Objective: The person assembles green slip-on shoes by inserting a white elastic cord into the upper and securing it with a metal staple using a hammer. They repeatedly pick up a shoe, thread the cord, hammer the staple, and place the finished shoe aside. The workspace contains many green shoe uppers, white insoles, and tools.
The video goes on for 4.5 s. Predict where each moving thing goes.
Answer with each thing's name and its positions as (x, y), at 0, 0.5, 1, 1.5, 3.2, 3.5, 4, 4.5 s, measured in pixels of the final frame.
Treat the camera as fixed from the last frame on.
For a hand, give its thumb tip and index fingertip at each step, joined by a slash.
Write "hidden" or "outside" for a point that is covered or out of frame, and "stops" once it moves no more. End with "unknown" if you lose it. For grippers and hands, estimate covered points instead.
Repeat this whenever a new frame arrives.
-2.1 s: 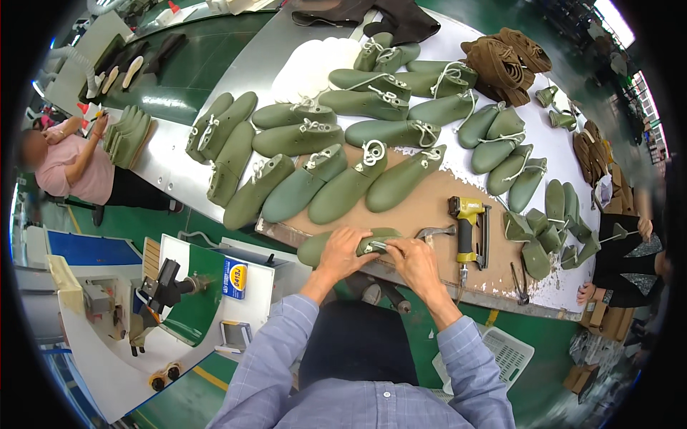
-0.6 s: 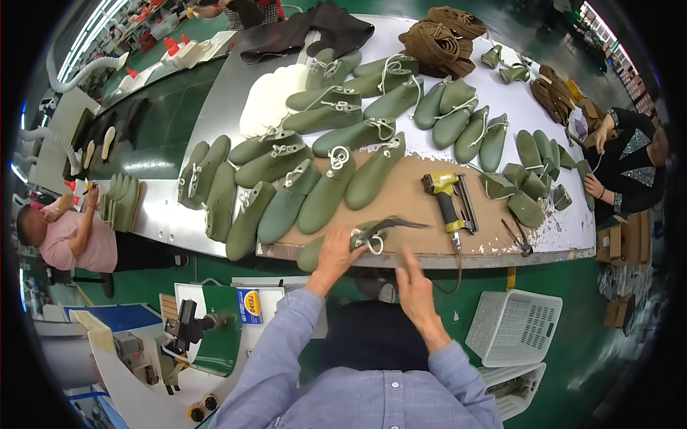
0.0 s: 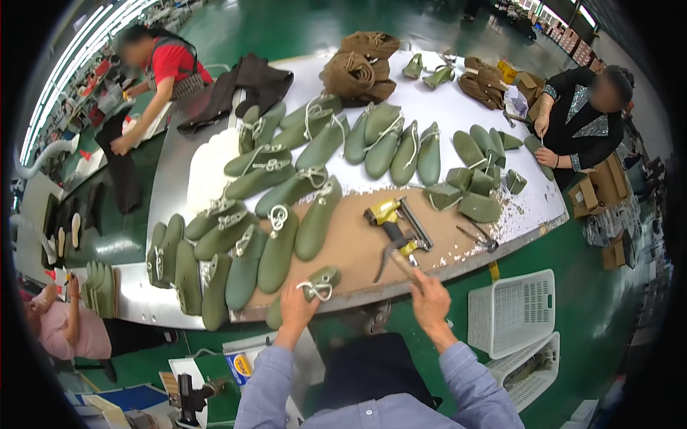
wooden-handled cobbler's hammer: (400, 266) (469, 245) stops
olive green shoe last with white cord: (303, 297) (341, 265) (344, 203) (353, 202) stops
gray-green shoe last with white cord: (470, 205) (470, 205) (470, 205) (474, 203) (365, 258) (349, 272) (360, 261) (338, 282)
left hand: (322, 297)/(306, 284) (354, 267)/(339, 254) (352, 199)/(334, 185) (385, 266)/(371, 250) (385, 276)/(382, 246) (391, 282)/(374, 247) (376, 280)/(370, 263) (358, 289)/(353, 272)
right hand: (413, 287)/(416, 270) (397, 258)/(390, 242) (464, 209)/(469, 196) (460, 197)/(462, 187) (378, 264)/(376, 254) (383, 265)/(381, 256) (435, 255)/(417, 240) (404, 289)/(398, 285)

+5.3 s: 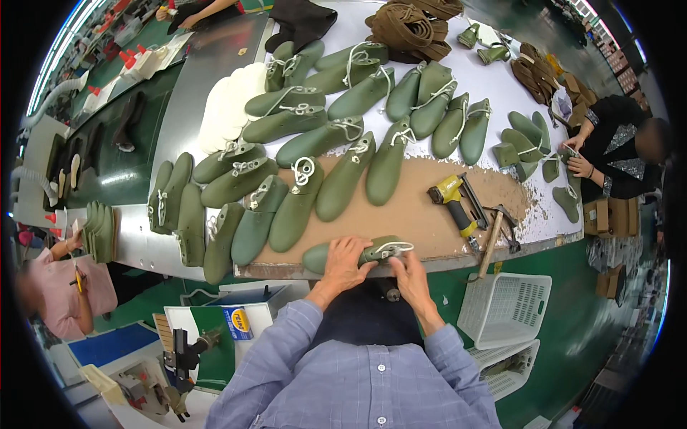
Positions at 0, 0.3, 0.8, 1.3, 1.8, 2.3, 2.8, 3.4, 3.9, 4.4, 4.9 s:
wooden-handled cobbler's hammer: (493, 237) (493, 237) (493, 237) (493, 237) (489, 229) (401, 270) (386, 275) (386, 274) (378, 271) (392, 269) (384, 274)
gray-green shoe last with white cord: (355, 254) (353, 254) (331, 243) (340, 279) (336, 326) (337, 321) (339, 316) (342, 295) (335, 296) hidden hidden
left hand: (373, 263)/(370, 242) (374, 262)/(370, 241) (349, 242)/(339, 223) (349, 350)/(347, 346) (347, 299)/(349, 298) (354, 279)/(351, 283) (352, 283)/(350, 288) (356, 276)/(354, 283) stops
right hand: (394, 256)/(394, 257) (424, 257)/(418, 257) (412, 262)/(402, 260) (385, 321)/(381, 323) (480, 241)/(492, 225) (417, 299)/(415, 277) (395, 299)/(389, 287) (395, 297)/(389, 284) (392, 296)/(385, 283) (396, 298)/(391, 288) (391, 299)/(383, 290)

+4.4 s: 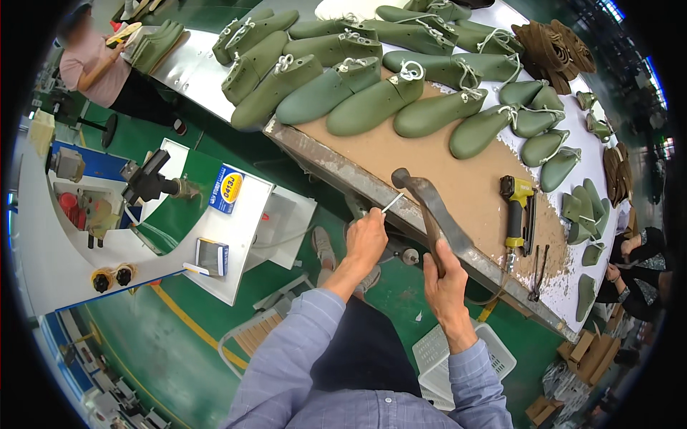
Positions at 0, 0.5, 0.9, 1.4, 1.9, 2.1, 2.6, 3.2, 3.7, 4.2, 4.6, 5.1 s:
wooden-handled cobbler's hammer: (433, 227) (418, 230) (412, 227) (429, 209) (468, 214) (468, 214) (468, 214) (468, 214) (468, 214) (468, 214) (468, 214) (491, 210)
gray-green shoe last with white cord: hidden hidden hidden hidden (389, 257) (400, 230) (429, 152) (417, 160) (394, 163) stops
left hand: (382, 216)/(377, 220) (384, 214)/(378, 221) (385, 213)/(379, 220) (383, 206)/(377, 212) (394, 267)/(389, 259) (414, 283)/(388, 215) (421, 189)/(435, 157) (412, 198)/(416, 172) (410, 189)/(415, 164) (412, 187)/(417, 163) (411, 188)/(415, 163) (414, 179)/(411, 155)
right hand: (424, 256)/(427, 241) (413, 257)/(415, 239) (416, 255)/(415, 242) (436, 246)/(438, 228) (394, 255)/(375, 244) (417, 249)/(343, 208) (546, 112)/(501, 98) (528, 167)/(519, 157) (442, 179)/(443, 170) (434, 182)/(430, 173) (439, 176)/(435, 173) (453, 149)/(462, 135)

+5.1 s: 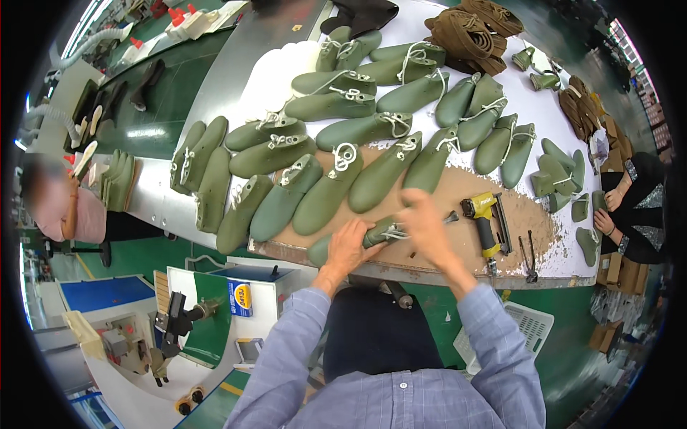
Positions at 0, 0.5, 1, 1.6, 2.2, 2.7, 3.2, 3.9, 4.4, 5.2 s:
wooden-handled cobbler's hammer: (459, 236) (479, 228) (453, 212) (450, 211) (432, 238) (471, 225) (478, 246) (451, 263) stops
gray-green shoe last with white cord: (356, 240) (358, 235) (360, 236) (359, 240) (360, 238) (359, 239) (361, 238) (359, 237) (458, 183) (458, 179)
two-piece green shoe last with white cord: hidden hidden hidden hidden hidden hidden hidden (547, 186) (547, 186) (525, 187)
left hand: (381, 243)/(371, 226) (374, 242)/(363, 225) (375, 244)/(367, 226) (377, 244)/(368, 227) (377, 244)/(370, 225) (377, 246)/(369, 228) (378, 244)/(368, 225) (373, 235)/(359, 219) (460, 193)/(455, 164) (457, 190)/(454, 166)
right hand: (401, 217)/(406, 197) (473, 257)/(481, 237) (421, 225)/(424, 215) (446, 238)/(456, 210) (444, 273)/(443, 254) (466, 272)/(467, 249) (453, 291)/(462, 268) (469, 265)/(480, 255) (502, 246)/(506, 239) (542, 181)/(540, 185)

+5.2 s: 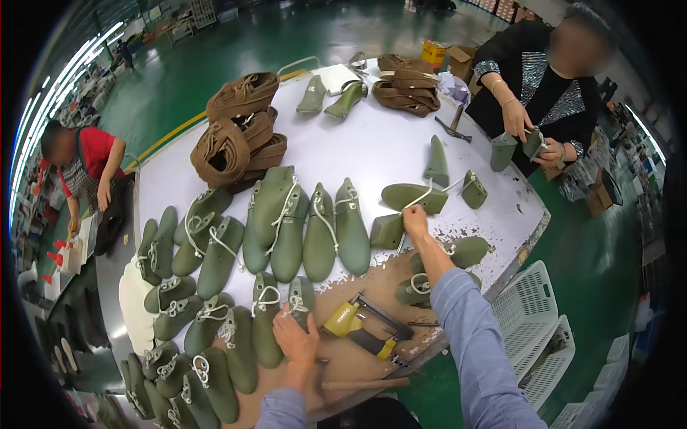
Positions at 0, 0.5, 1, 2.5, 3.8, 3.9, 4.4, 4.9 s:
two-piece green shoe last with white cord: (391, 230) (393, 217) outside outside (271, 424) stops
left hand: (310, 318)/(287, 304) (307, 308)/(286, 295) outside/(236, 394) (292, 412)/(269, 402) stops
right hand: (403, 208)/(406, 210) (415, 168)/(403, 181) outside outside (281, 397)/(285, 391) (281, 403)/(282, 396) (293, 397)/(294, 387) (285, 412)/(288, 406)

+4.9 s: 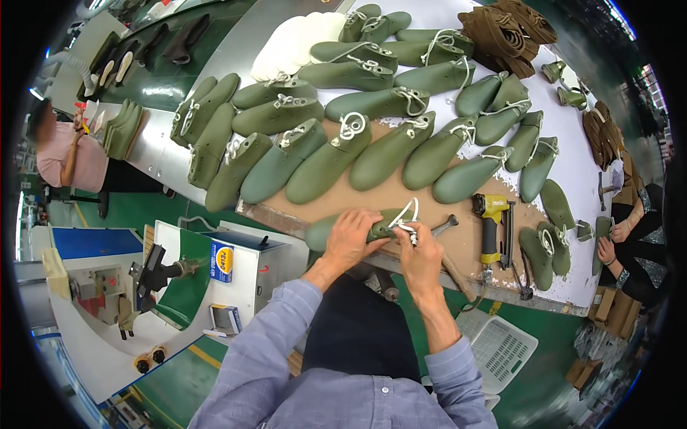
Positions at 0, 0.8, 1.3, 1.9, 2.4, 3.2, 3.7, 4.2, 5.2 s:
wooden-handled cobbler's hammer: (449, 264) (449, 264) (449, 264) (448, 257) (421, 296) (410, 291) (414, 286) (435, 292) (414, 291)
two-piece green shoe last with white cord: (360, 230) (342, 213) stops
left hand: (384, 239)/(379, 216) (357, 216)/(352, 196) (366, 274)/(371, 259) (382, 269)/(375, 268) (387, 273)/(381, 272) (386, 276)/(383, 273) (389, 273)/(385, 273) stops
right hand: (396, 232)/(406, 228) (414, 262)/(404, 277) (375, 266)/(373, 266) (448, 273)/(451, 255) (416, 304)/(418, 298) (413, 300)/(414, 295) (417, 299)/(417, 290) (425, 302)/(427, 299) (415, 301)/(414, 291)

